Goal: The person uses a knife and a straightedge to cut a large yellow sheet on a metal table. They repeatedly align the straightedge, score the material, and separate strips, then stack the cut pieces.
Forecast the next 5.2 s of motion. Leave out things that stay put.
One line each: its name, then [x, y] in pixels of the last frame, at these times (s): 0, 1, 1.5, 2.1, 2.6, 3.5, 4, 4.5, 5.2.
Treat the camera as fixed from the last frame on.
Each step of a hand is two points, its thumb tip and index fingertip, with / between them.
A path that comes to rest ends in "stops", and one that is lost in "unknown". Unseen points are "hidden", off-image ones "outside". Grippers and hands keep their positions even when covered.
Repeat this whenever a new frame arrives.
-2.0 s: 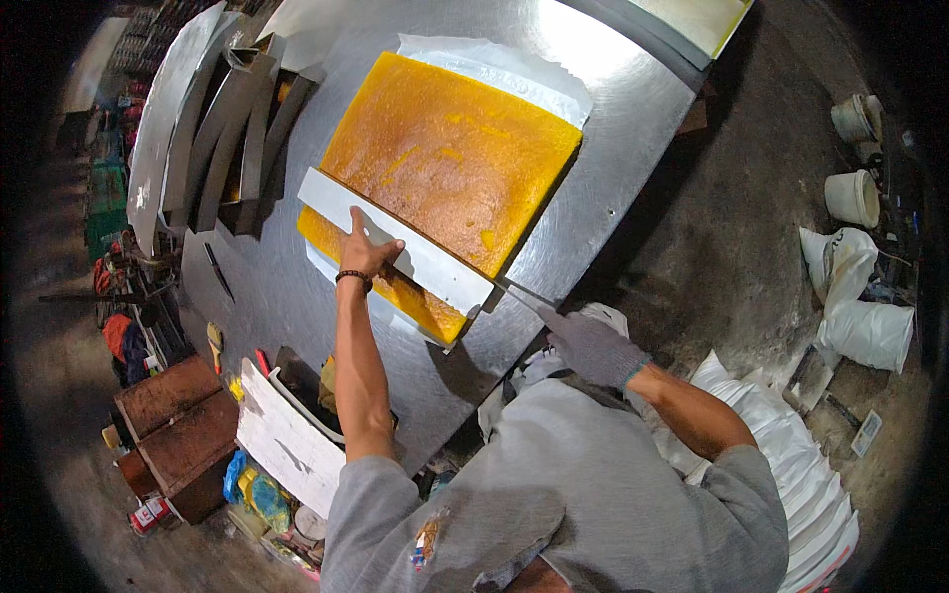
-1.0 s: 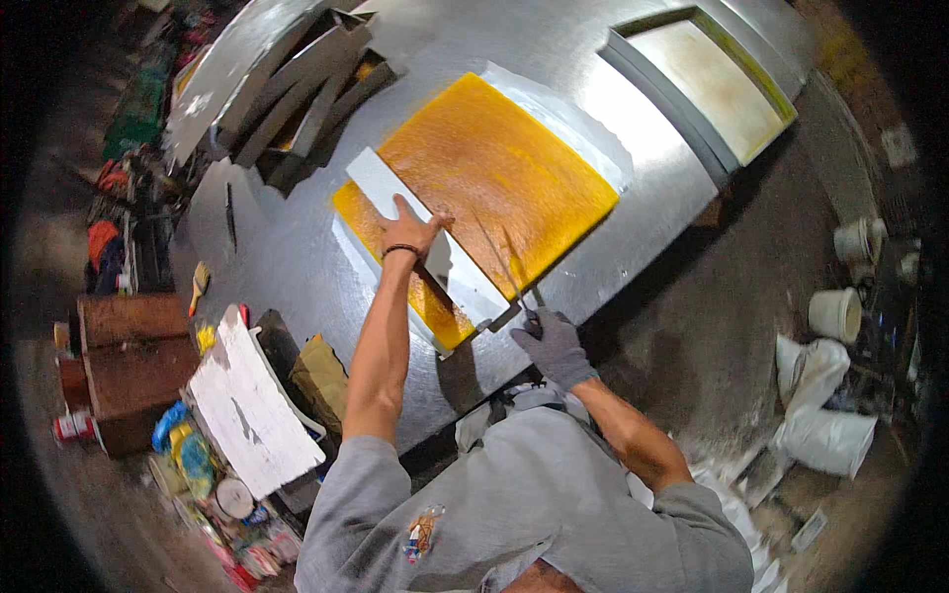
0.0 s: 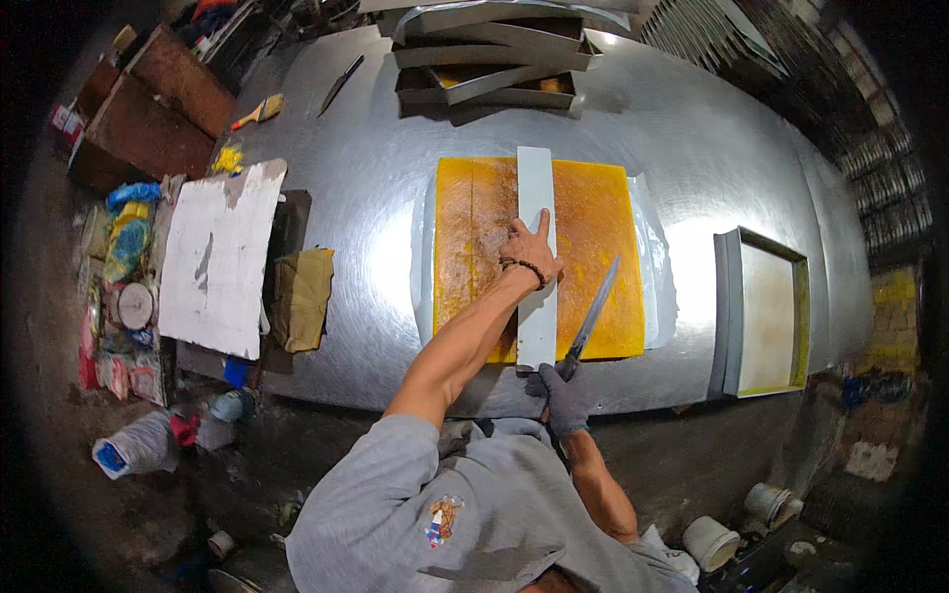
white metal straightedge: [537, 255] [538, 260] [543, 255] [539, 254] [531, 258] [516, 260] stops
long kitchen knife: [587, 325] [589, 323] [589, 318] [589, 315] [598, 289] [541, 197] [542, 206] [542, 207] [540, 223]
left hand: [560, 265]/[540, 211] [561, 269]/[540, 218] [561, 268]/[544, 210] [556, 269]/[543, 211] [544, 277]/[535, 214] [512, 278]/[524, 217] [502, 269]/[523, 216] [498, 265]/[524, 215] [498, 258]/[522, 213]
right hand: [542, 368]/[545, 373] [543, 370]/[545, 371] [545, 366]/[548, 368] [549, 365]/[554, 371] [579, 337]/[595, 323] [536, 227]/[547, 215] [537, 236]/[546, 225] [537, 237]/[543, 228] [538, 252]/[543, 240]

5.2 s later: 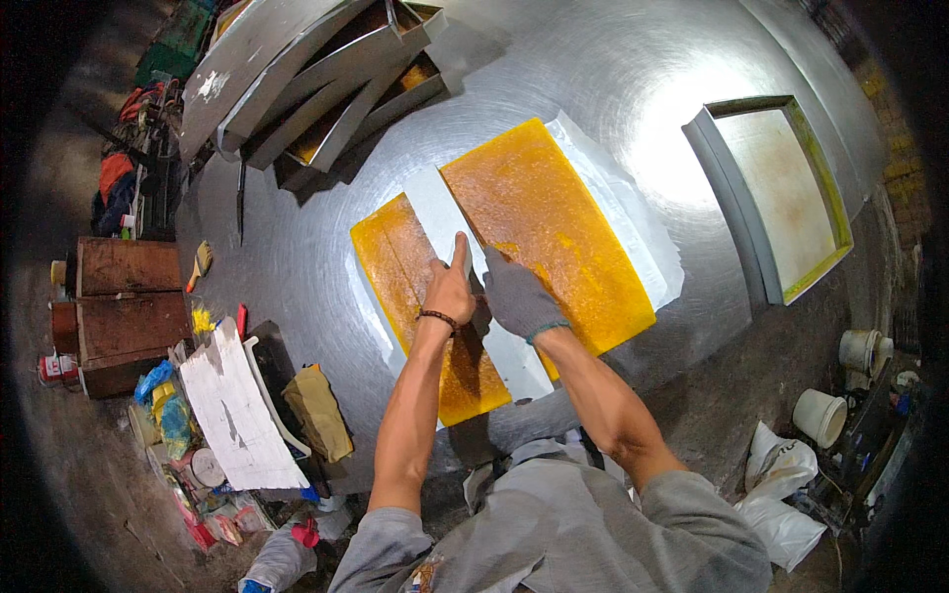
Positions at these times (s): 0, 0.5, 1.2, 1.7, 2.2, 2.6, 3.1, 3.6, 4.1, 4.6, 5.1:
long kitchen knife: [476, 237] [479, 246] [501, 286] [506, 293] [520, 327] [531, 347] [558, 384] [558, 385] [561, 403] [566, 411] [592, 441]
left hand: [459, 289]/[457, 231] [475, 297]/[455, 229] [479, 300]/[450, 227] [477, 296]/[447, 224] [476, 294]/[445, 224] [474, 291]/[444, 222] [473, 289]/[444, 222] stops
right hand: [488, 271]/[490, 251] [489, 288]/[494, 266] [508, 319]/[512, 302] [515, 335]/[517, 308] [533, 366]/[533, 341] [540, 387]/[542, 359] [551, 411]/[553, 381] [555, 417]/[557, 385] [564, 439]/[566, 410] [570, 447]/[572, 421] [609, 495]/[614, 472]

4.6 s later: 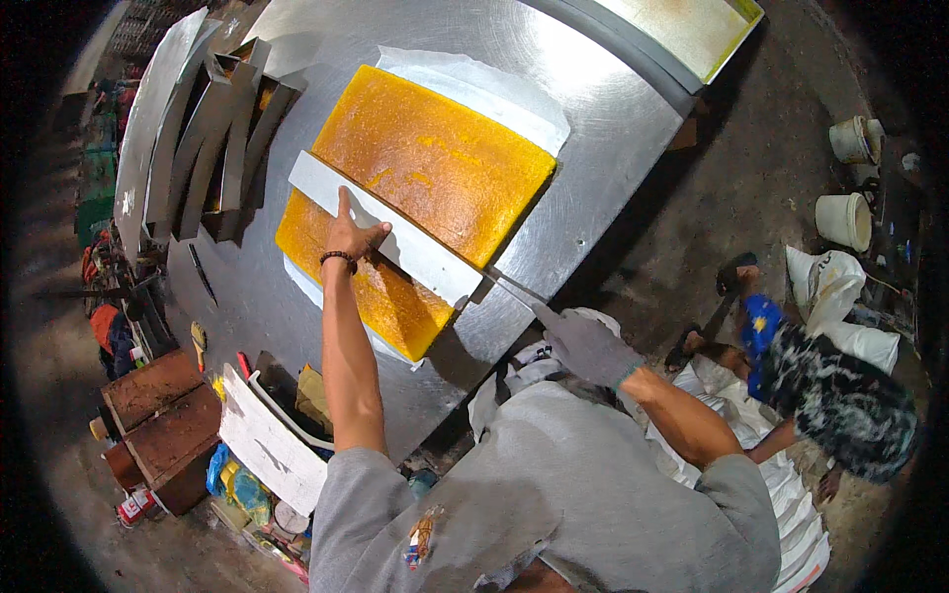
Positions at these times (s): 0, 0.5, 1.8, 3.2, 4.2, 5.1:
white metal straightedge: [384, 228] [388, 222] [417, 175] [426, 161] [424, 165] [409, 187]
long kitchen knife: [525, 298] [573, 319] [505, 159] [496, 162] [503, 143] [362, 137]
left hand: [389, 229]/[340, 188] [395, 225]/[343, 188] [438, 155]/[374, 154] [440, 145]/[379, 146] [437, 167]/[379, 147] [405, 201]/[372, 163]
right hand: [547, 334]/[538, 306] [620, 371]/[615, 343] [530, 239]/[530, 232] [518, 239]/[520, 232] [537, 213]/[549, 206] [390, 164]/[387, 138]

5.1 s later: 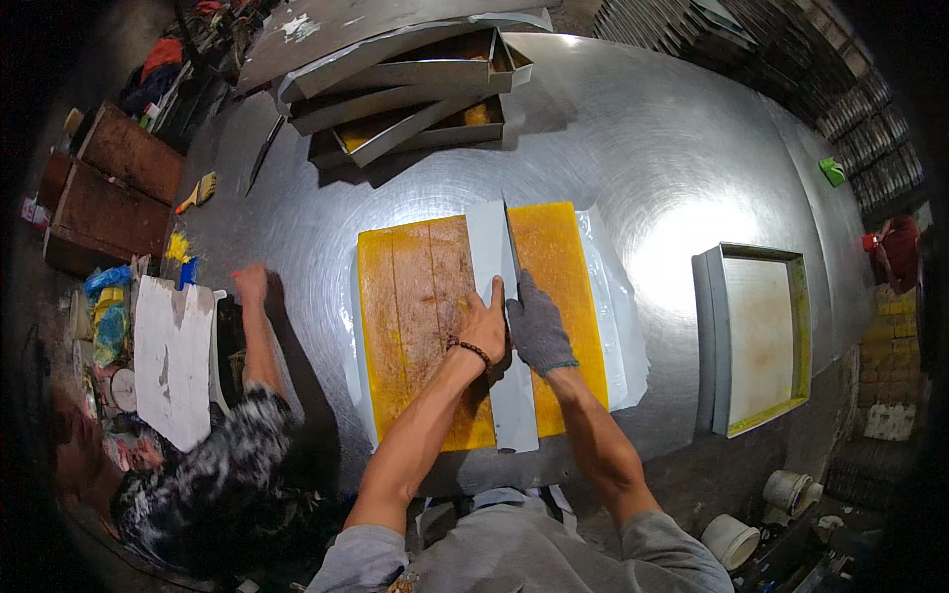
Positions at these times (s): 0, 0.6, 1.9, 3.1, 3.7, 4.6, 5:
white metal straightedge: [501, 326] [504, 323] [516, 333] [528, 346] [526, 349] [531, 356] [521, 354]
long kitchen knife: [515, 255] [520, 271] [516, 286] [523, 347] [527, 396] [535, 435] [537, 448]
left hand: [488, 332]/[495, 275] [490, 333]/[498, 275] [492, 335]/[489, 273] [493, 339]/[487, 265] [489, 334]/[480, 263] stops
right hand: [513, 303]/[528, 275] [517, 305]/[526, 281] [509, 330]/[523, 297] [517, 389]/[529, 363] [521, 432]/[530, 406] [526, 468]/[538, 439] [528, 488]/[539, 458]

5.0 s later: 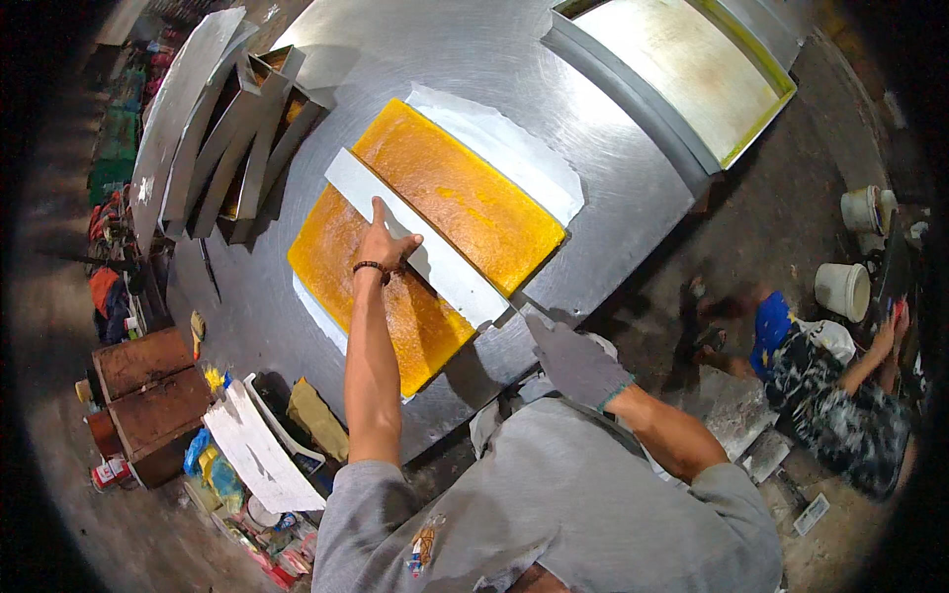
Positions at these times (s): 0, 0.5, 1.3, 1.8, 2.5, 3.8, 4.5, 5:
long kitchen knife: [523, 307] [534, 314] [588, 356] [533, 254] [499, 238] [352, 432] [331, 528] [342, 532]
blue plastic scraper: [227, 381] [227, 381] [227, 381] [227, 381] [227, 381] [227, 381] [374, 495] [353, 486]
left hand: [420, 238]/[374, 197] [419, 237]/[373, 193] [421, 238]/[375, 197] [420, 223]/[371, 198] [431, 216]/[373, 212] [358, 502]/[363, 501] [357, 552]/[354, 557] [350, 550]/[343, 557]
right hand: [542, 351]/[535, 316] [561, 366]/[551, 331] [620, 417]/[618, 387] [531, 317]/[538, 312] [517, 297]/[530, 287] [398, 457]/[398, 444] [365, 529]/[364, 521] [385, 531]/[380, 516]

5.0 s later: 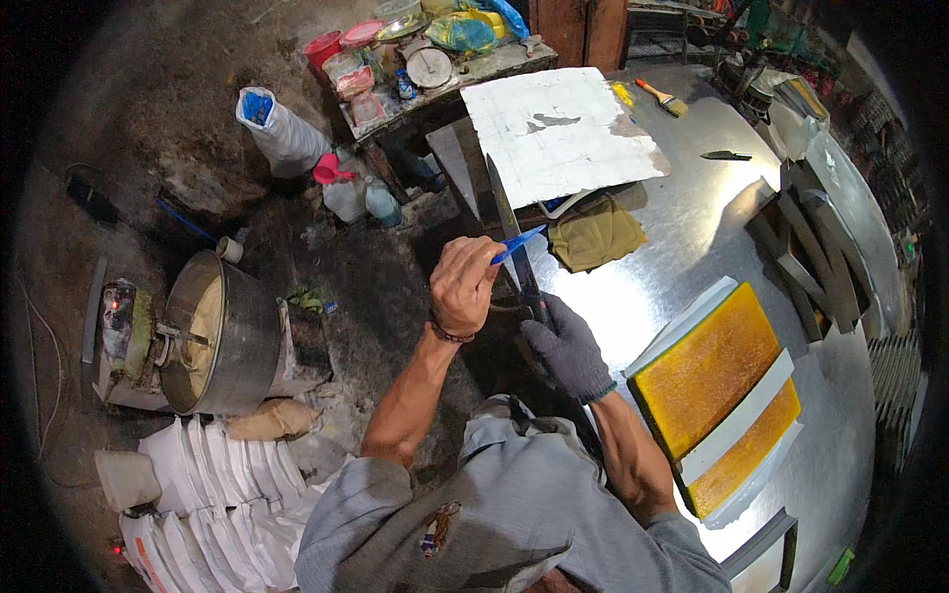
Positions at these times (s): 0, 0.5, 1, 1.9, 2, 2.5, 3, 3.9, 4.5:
blue plastic scraper: [516, 245] [506, 212] [416, 216] [442, 197] [456, 213] [484, 220] [499, 236] [495, 229] [500, 237]
left hand: [501, 259]/[496, 246] [482, 229]/[483, 213] [402, 220]/[394, 212] [426, 222]/[425, 205] [433, 232]/[434, 215] [462, 245]/[465, 228] [476, 254]/[479, 239] [470, 246]/[475, 232] [476, 252]/[483, 237]
right hand: [526, 328]/[529, 312] [530, 349]/[525, 329] [547, 343]/[550, 300] [529, 343]/[542, 292] [533, 342]/[545, 291] [539, 346]/[552, 291] stops

